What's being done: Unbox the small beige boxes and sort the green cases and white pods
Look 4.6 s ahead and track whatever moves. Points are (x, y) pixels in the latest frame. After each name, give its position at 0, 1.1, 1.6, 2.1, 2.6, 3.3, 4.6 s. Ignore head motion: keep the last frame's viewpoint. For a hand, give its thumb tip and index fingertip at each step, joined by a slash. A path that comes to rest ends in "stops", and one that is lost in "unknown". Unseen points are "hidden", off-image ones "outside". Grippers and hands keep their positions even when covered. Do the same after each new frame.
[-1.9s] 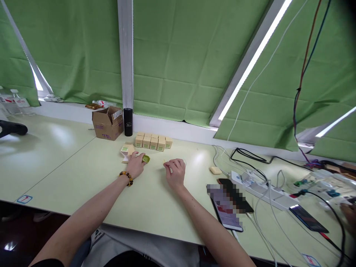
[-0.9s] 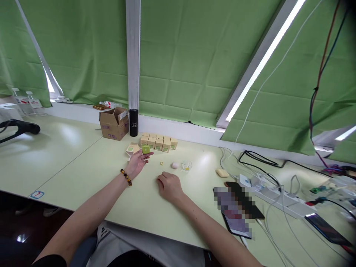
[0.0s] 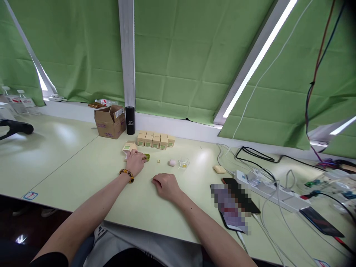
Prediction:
small beige box: (171, 141) (171, 141) (171, 141) (170, 141) (169, 149) (159, 169) (164, 168)
left hand: (146, 159)/(147, 161) (144, 156)/(147, 153) (149, 164)/(154, 164) (150, 164)/(154, 162) (152, 159)/(153, 154) (155, 171)/(158, 162) (161, 176)/(162, 162)
right hand: (156, 181)/(155, 184) (158, 178)/(156, 180) (175, 146)/(173, 141) (173, 145)/(172, 139) (174, 147)/(180, 142) (161, 178)/(165, 163) (167, 173)/(171, 158)

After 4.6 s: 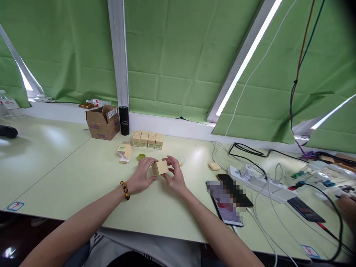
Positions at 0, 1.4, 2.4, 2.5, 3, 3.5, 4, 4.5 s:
small beige box: (160, 168) (162, 169) (160, 165) (159, 165) (160, 167) (159, 164) (149, 154) (149, 154)
green case lid: hidden hidden (159, 166) (158, 166) (161, 165) (164, 165) (167, 165) (158, 176)
clear plastic case: hidden hidden hidden hidden hidden hidden (163, 169) (156, 180)
left hand: (157, 177)/(158, 162) (159, 175)/(161, 164) (156, 173)/(159, 157) (155, 173)/(158, 156) (154, 172)/(163, 161) (152, 170)/(164, 163) (147, 161)/(148, 147) (144, 155)/(143, 147)
right hand: (164, 173)/(167, 158) (166, 171)/(167, 159) (175, 171)/(165, 169) (174, 172)/(165, 173) (170, 170)/(165, 168) (166, 165)/(165, 168) (171, 162)/(172, 165) (160, 173)/(158, 173)

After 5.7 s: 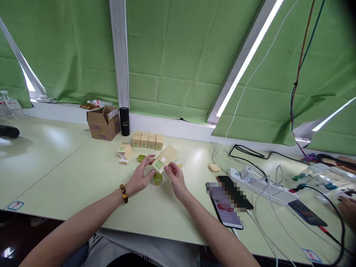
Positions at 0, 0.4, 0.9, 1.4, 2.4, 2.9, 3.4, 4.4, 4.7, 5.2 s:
small beige box: (162, 162) (161, 162) (160, 163) (161, 164) (163, 167) (165, 165) (161, 171) (106, 143) (112, 151) (115, 153)
left hand: (155, 170)/(155, 156) (155, 169)/(154, 157) (155, 170)/(154, 158) (157, 173)/(156, 161) (157, 171)/(157, 166) (156, 170)/(154, 170) (146, 168)/(150, 169) (102, 144)/(98, 145) (110, 150)/(106, 150) (113, 148)/(108, 151)
right hand: (166, 166)/(164, 164) (164, 166)/(164, 163) (162, 169)/(164, 163) (166, 166)/(165, 162) (167, 165)/(166, 163) (166, 171)/(168, 166) (163, 174)/(171, 160) (169, 165)/(169, 162) stops

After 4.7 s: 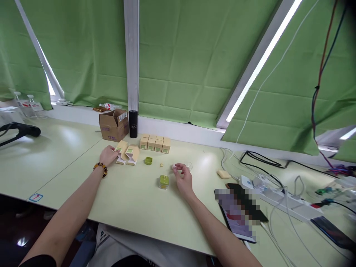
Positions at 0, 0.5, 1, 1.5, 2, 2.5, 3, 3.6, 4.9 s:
green case lid: (164, 179) (164, 179) (164, 179) (167, 174) (164, 165) (167, 171) (167, 168) (167, 169) (155, 162)
clear plastic case: (164, 185) (164, 185) (164, 185) (164, 180) (163, 172) (170, 174) (170, 171) (166, 176) (192, 160)
left hand: (119, 151)/(114, 150) (122, 149)/(116, 152) (142, 156)/(143, 153) (165, 182)/(167, 175) (162, 172)/(163, 162) (161, 176)/(165, 164) (161, 173)/(165, 161) (165, 174)/(165, 166) (154, 159)/(154, 162)
right hand: (175, 169)/(175, 166) (175, 169)/(175, 166) (174, 179)/(170, 172) (174, 181)/(169, 174) (172, 172)/(167, 168) (168, 178)/(171, 169) (174, 169)/(168, 171) (169, 172)/(167, 167) (196, 160)/(193, 155)

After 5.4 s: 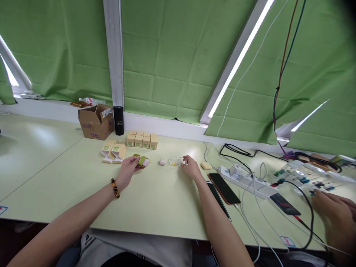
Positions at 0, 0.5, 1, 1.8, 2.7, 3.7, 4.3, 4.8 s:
green case lid: (142, 161) (142, 161) (141, 160) (141, 160) (141, 162) (152, 161) (149, 161) (147, 164)
white pod: (146, 162) (147, 163) (146, 162) (146, 162) (146, 164) (153, 166) stops
left hand: (142, 157)/(142, 159) (141, 157)/(142, 160) (141, 157)/(142, 159) (141, 157)/(141, 159) (142, 158)/(141, 160) (149, 166)/(151, 158) (148, 166)/(149, 159) (148, 168)/(151, 162)
right hand: (184, 166)/(183, 157) (178, 166)/(176, 156) (174, 164)/(173, 157) (180, 161)/(174, 151) (145, 166)/(150, 163) (157, 169)/(155, 159) (151, 169)/(148, 160) (152, 170)/(148, 163)

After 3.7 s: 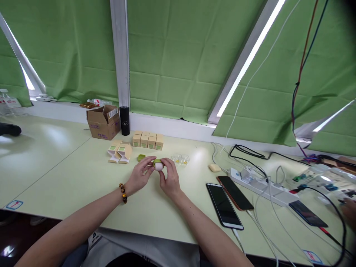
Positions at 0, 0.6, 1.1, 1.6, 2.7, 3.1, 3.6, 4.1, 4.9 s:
green case lid: (157, 162) (155, 162) (153, 164) (155, 166) (149, 157) (146, 155) stops
white pod: (159, 167) (156, 166) (156, 167) (160, 167) (177, 157) (172, 154) (169, 158) (167, 160) (167, 157)
white pod: (168, 163) (168, 163) (168, 163) (168, 163) (168, 163) (168, 163) (160, 158) stops
left hand: (154, 167)/(156, 159) (154, 166)/(155, 159) (153, 168)/(157, 162) (157, 171)/(159, 163) (149, 159)/(148, 155) (146, 157)/(144, 152) stops
right hand: (162, 170)/(160, 160) (157, 169)/(154, 161) (157, 171)/(154, 163) (161, 170)/(158, 163) (184, 155)/(173, 159) (170, 156)/(172, 152) (161, 158)/(161, 156) (167, 164)/(167, 157) (169, 161)/(167, 155)

